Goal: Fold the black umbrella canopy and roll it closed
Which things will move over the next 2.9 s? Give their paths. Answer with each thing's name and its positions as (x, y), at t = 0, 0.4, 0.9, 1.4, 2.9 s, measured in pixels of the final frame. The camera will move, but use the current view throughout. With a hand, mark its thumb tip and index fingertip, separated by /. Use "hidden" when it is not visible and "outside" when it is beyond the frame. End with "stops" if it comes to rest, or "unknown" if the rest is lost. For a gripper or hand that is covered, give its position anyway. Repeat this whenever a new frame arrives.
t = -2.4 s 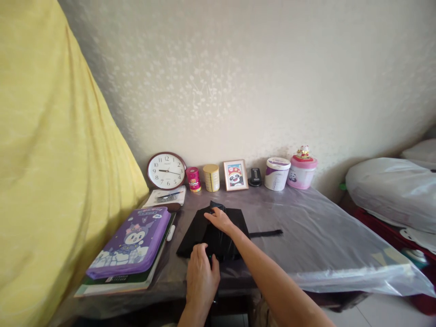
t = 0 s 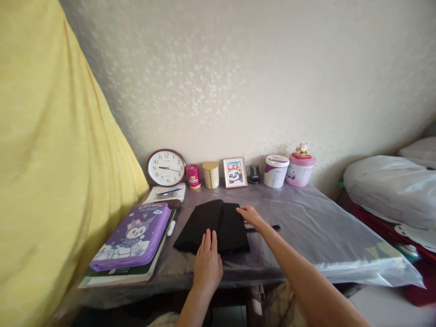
left hand: (213, 255)/(214, 232) (213, 254)/(213, 233) (212, 255)/(209, 235) (213, 254)/(209, 241) (215, 254)/(213, 232)
right hand: (236, 209)/(237, 212) (232, 218)/(234, 220) (218, 207)/(218, 210) (207, 211)/(210, 215) (206, 216)/(202, 218)

